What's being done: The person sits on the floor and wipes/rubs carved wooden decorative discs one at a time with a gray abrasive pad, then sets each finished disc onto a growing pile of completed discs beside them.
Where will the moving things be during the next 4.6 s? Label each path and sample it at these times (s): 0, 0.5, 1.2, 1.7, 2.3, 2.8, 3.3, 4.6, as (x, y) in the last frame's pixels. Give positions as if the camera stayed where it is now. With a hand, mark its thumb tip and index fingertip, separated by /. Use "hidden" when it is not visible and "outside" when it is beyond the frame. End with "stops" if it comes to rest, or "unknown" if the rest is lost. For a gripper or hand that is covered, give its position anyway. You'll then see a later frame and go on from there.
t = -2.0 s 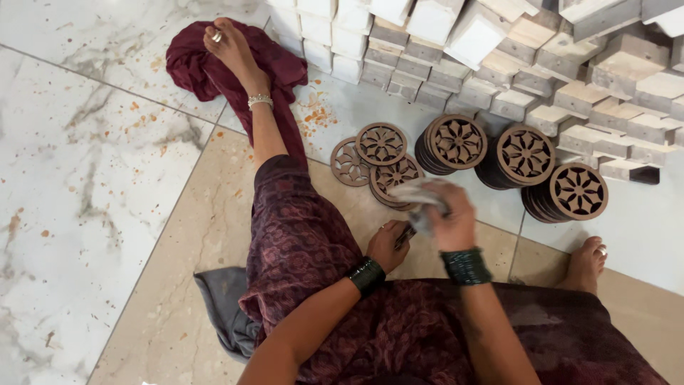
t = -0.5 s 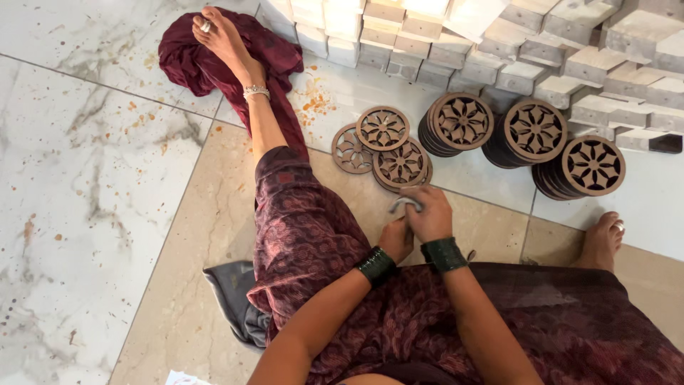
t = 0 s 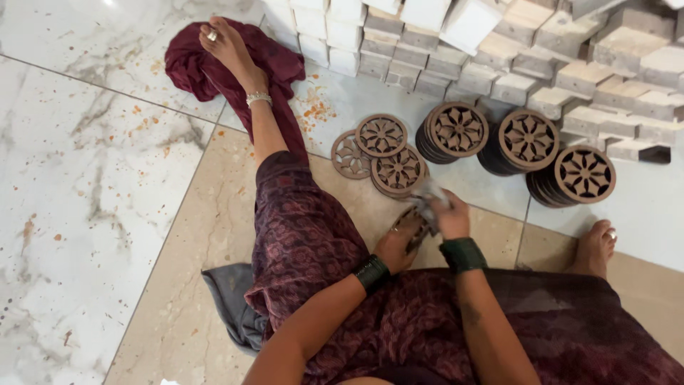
gray abrasive pad: (429, 198) (411, 199) (418, 202) (403, 203) (399, 204) (423, 202) (412, 197) (403, 199)
carved wooden disc: (414, 228) (407, 226) (411, 228) (401, 228) (397, 230) (409, 228) (407, 227) (399, 226)
left hand: (413, 246)/(419, 224) (398, 235)/(412, 212) (401, 237)/(418, 214) (396, 234)/(405, 216) (399, 232)/(404, 218) (403, 237)/(412, 217) (399, 236)/(411, 213) (398, 227)/(404, 210)
right hand: (427, 196)/(426, 192) (417, 195)/(414, 185) (425, 195)/(422, 191) (405, 198)/(405, 188) (401, 205)/(402, 189) (420, 194)/(419, 187) (413, 192)/(415, 186) (405, 194)/(407, 181)

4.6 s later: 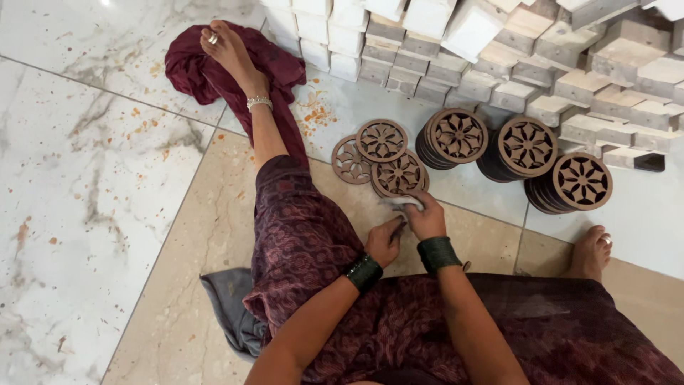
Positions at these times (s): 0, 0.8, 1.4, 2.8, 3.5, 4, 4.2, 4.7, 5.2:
gray abrasive pad: (402, 203) (411, 202) (403, 202) (394, 208) (389, 210) (414, 204) (398, 210) (420, 206) (411, 205)
left hand: (396, 231)/(402, 215) (399, 238)/(409, 216) (400, 231)/(403, 212) (396, 231)/(399, 224) (396, 230)/(394, 229) (401, 230)/(408, 212) (396, 233)/(402, 218) (407, 238)/(413, 218) (404, 236)/(411, 217)
right hand: (405, 199)/(406, 185) (414, 193)/(415, 186) (403, 200)/(403, 184) (396, 206)/(397, 190) (388, 212)/(388, 195) (418, 195)/(418, 185) (402, 210)/(400, 194) (422, 194)/(423, 189) (418, 201)/(417, 193)

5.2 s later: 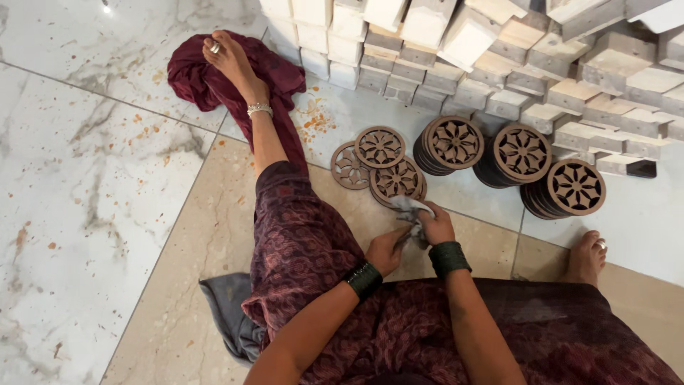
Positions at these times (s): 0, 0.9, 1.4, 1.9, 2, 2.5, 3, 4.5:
gray abrasive pad: (409, 211) (415, 212) (403, 213) (392, 214) (398, 213) (404, 211) stops
left hand: (402, 241)/(409, 223) (403, 240)/(409, 221) (398, 241)/(403, 220) (400, 239)/(400, 224) (399, 242)/(400, 217) (404, 246)/(403, 222) (408, 241)/(408, 217) (412, 251)/(406, 220)
right hand: (416, 207)/(415, 199) (414, 201)/(418, 196) (405, 205)/(410, 191) (394, 216)/(395, 199) (398, 210)/(399, 195) (399, 208)/(404, 196) (414, 202)/(416, 197) (409, 206)/(415, 192)

